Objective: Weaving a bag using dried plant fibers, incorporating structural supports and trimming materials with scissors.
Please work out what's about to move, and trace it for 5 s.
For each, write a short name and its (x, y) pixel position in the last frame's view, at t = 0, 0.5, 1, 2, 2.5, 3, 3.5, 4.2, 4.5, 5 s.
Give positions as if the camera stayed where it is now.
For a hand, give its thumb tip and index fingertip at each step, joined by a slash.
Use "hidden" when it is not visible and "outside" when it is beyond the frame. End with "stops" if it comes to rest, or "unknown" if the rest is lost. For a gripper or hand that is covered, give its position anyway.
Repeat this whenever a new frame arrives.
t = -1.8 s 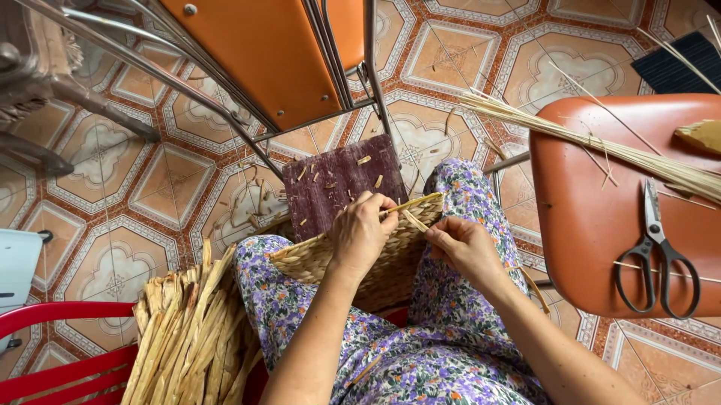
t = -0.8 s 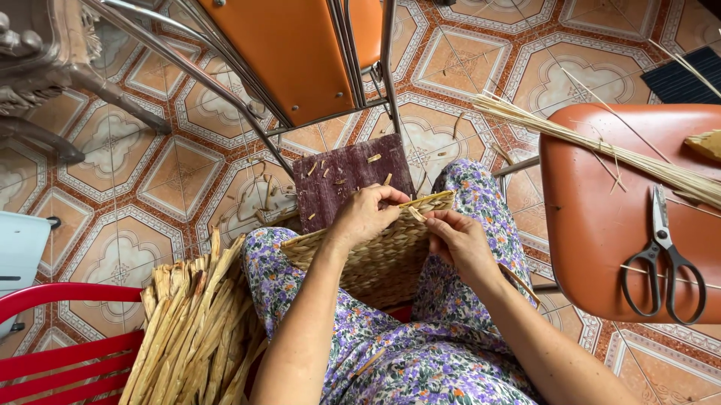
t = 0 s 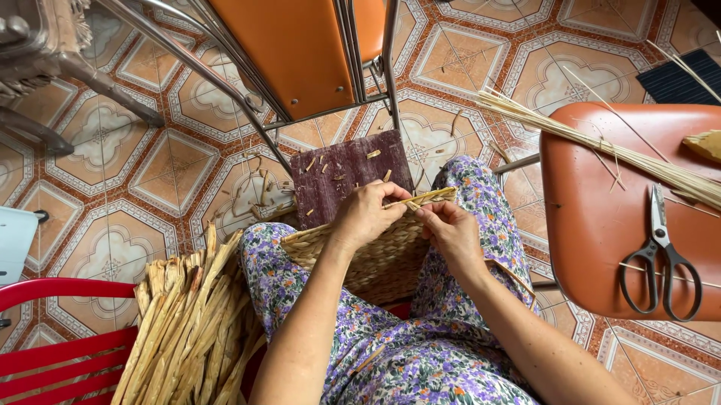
dried fiber weaving strip: (415, 208) (484, 260) (485, 260) (485, 258) (422, 217) (453, 252) (449, 256) (446, 263) (452, 261) (451, 260)
left hand: (404, 206)/(406, 199) (405, 203)/(410, 200) (406, 205)/(410, 200) (408, 205)/(412, 201) (399, 190)/(397, 192) (392, 209)/(386, 198) (393, 210)/(386, 208) (389, 217)/(381, 213) stops
right hand: (420, 210)/(420, 215) (417, 206)/(420, 220) (412, 209)/(414, 223) (420, 207)/(421, 219) (441, 216)/(438, 216) (396, 190)/(392, 188) (397, 186)/(398, 186) (396, 193)/(390, 188) (398, 207)/(392, 206) (396, 214)/(391, 216)

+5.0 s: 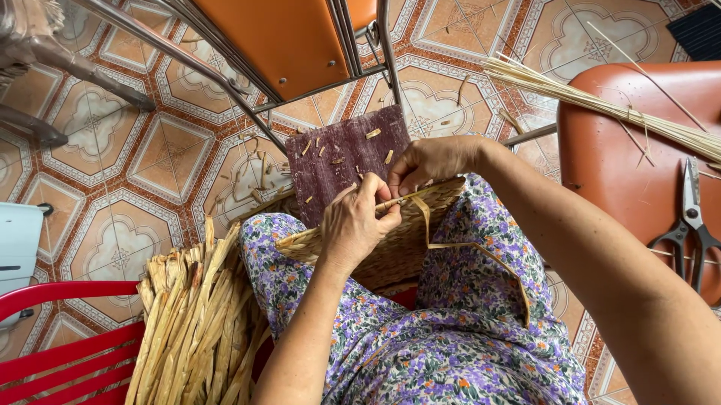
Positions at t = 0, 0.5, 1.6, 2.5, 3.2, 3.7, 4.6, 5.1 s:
woven fiber bag panel: (383, 243) (387, 248) (418, 216) (401, 221) (382, 244) stops
dried fiber weaving strip: (460, 245) (462, 242) hidden hidden (436, 215) (412, 255) (396, 163) (388, 122)
left hand: (397, 206)/(381, 196) (397, 207)/(391, 201) (392, 209)/(388, 209) (392, 211)/(393, 209) (391, 203)/(394, 198) (398, 189)/(392, 189) (401, 186)/(397, 185) (392, 183)/(384, 191)
right hand: (400, 199)/(395, 201) (397, 200)/(396, 200) (410, 167)/(412, 164) (434, 223)/(436, 212) (471, 244)/(466, 229) (426, 279)/(408, 275) (387, 155)/(378, 156) (395, 127)/(393, 136)

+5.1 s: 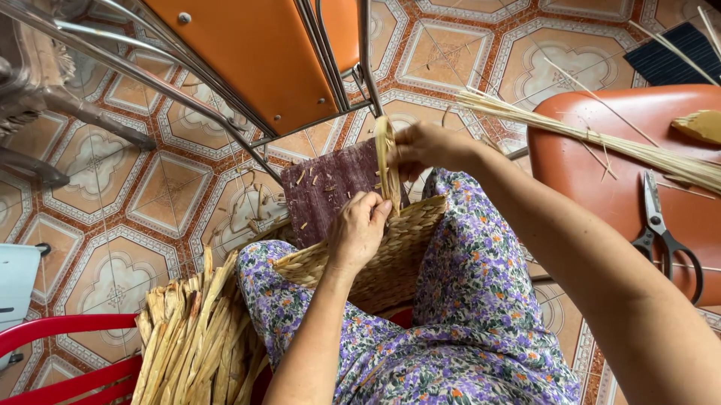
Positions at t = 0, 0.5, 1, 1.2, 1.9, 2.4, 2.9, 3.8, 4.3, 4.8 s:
dried fiber weaving strip: (384, 146) (393, 150) (394, 152) (387, 161) (412, 261) (422, 293) (470, 284) (409, 146) (404, 152) (401, 155)
left hand: (389, 204)/(382, 211) (397, 216)/(386, 211) (396, 217)/(381, 202) (399, 213)/(386, 206) (393, 202)/(387, 212) (394, 203)/(386, 208) (401, 218)/(405, 211) (403, 211)/(399, 211) (410, 214)/(396, 209) (406, 216)/(390, 200)
right hand: (390, 151)/(389, 159) (399, 167)/(397, 168) (394, 176)/(392, 174) (394, 190)/(391, 186) (449, 311)/(452, 311) (417, 253)/(401, 243) (443, 214)/(434, 205) (410, 132)/(406, 139) (408, 157)/(406, 161) (408, 162)/(408, 164)

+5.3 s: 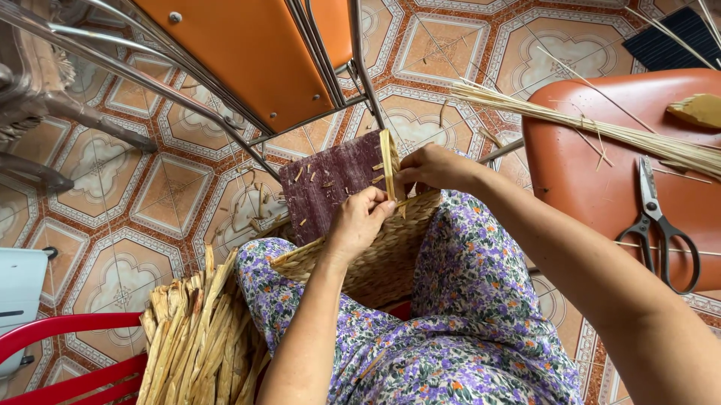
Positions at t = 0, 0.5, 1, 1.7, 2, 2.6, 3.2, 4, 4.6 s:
dried fiber weaving strip: (388, 161) (399, 197) (412, 287) (441, 275) (385, 116) (398, 144) (395, 157) (397, 174) (438, 272)
right hand: (403, 181)/(400, 178) (414, 250)/(415, 245) (416, 239)/(398, 231) (415, 245)/(413, 235) (388, 136)/(384, 118) (398, 129)/(395, 136) (397, 141)/(397, 150) (410, 217)/(409, 205) (420, 236)/(402, 223)

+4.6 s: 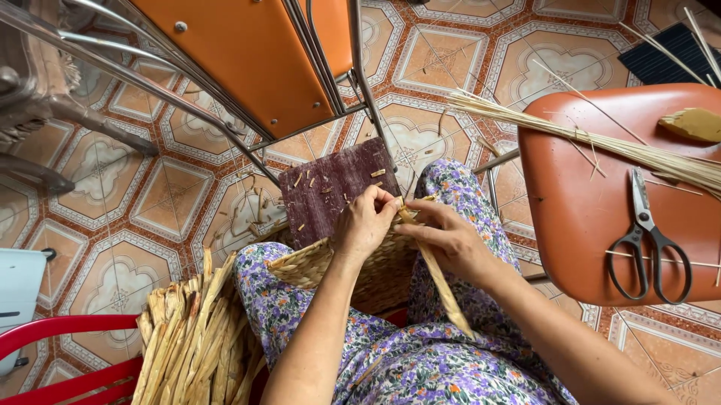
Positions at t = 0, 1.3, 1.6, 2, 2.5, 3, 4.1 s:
dried fiber weaving strip: (436, 276) (398, 184) (389, 182) (398, 180) (406, 152) (405, 159) (427, 239)
right hand: (419, 239)/(401, 226) (414, 242)/(403, 232) (431, 222)/(412, 210) (409, 177)/(381, 165) (406, 135)/(404, 142) (403, 147)/(400, 153) (456, 277)/(454, 279)

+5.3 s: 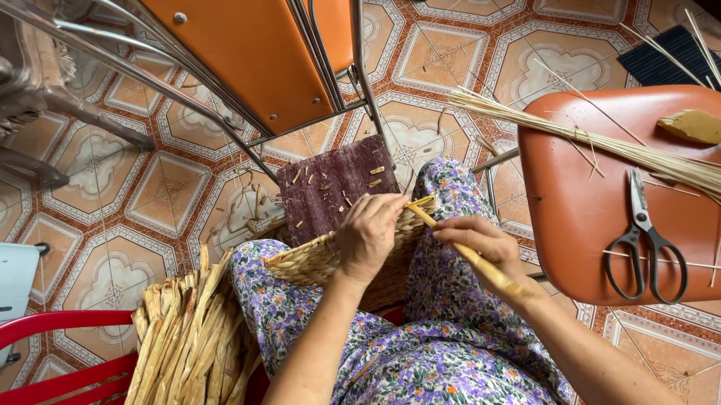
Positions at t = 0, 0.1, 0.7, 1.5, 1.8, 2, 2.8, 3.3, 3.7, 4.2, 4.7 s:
dried fiber weaving strip: (465, 250) (453, 261) (392, 139) (400, 170) (401, 176) (410, 181) (417, 257) (491, 223) (452, 201) (410, 177) (419, 163)
left hand: (398, 208)/(406, 200) (399, 205)/(411, 197) (401, 197)/(392, 204) (404, 210)/(390, 197) (404, 197)/(396, 199) (405, 193)/(398, 199) (407, 194)/(399, 200) (416, 211)/(413, 204) (416, 201)/(414, 199) (411, 192)/(410, 196) (419, 204)/(410, 200)
right hand: (449, 243)/(439, 232) (437, 245)/(425, 232) (391, 140)/(380, 130) (400, 157)/(396, 166) (408, 172)/(407, 168) (422, 204)/(422, 190) (427, 235)/(408, 221) (470, 221)/(457, 219) (412, 179)/(408, 176) (411, 168)/(396, 161) (421, 141)/(415, 140)

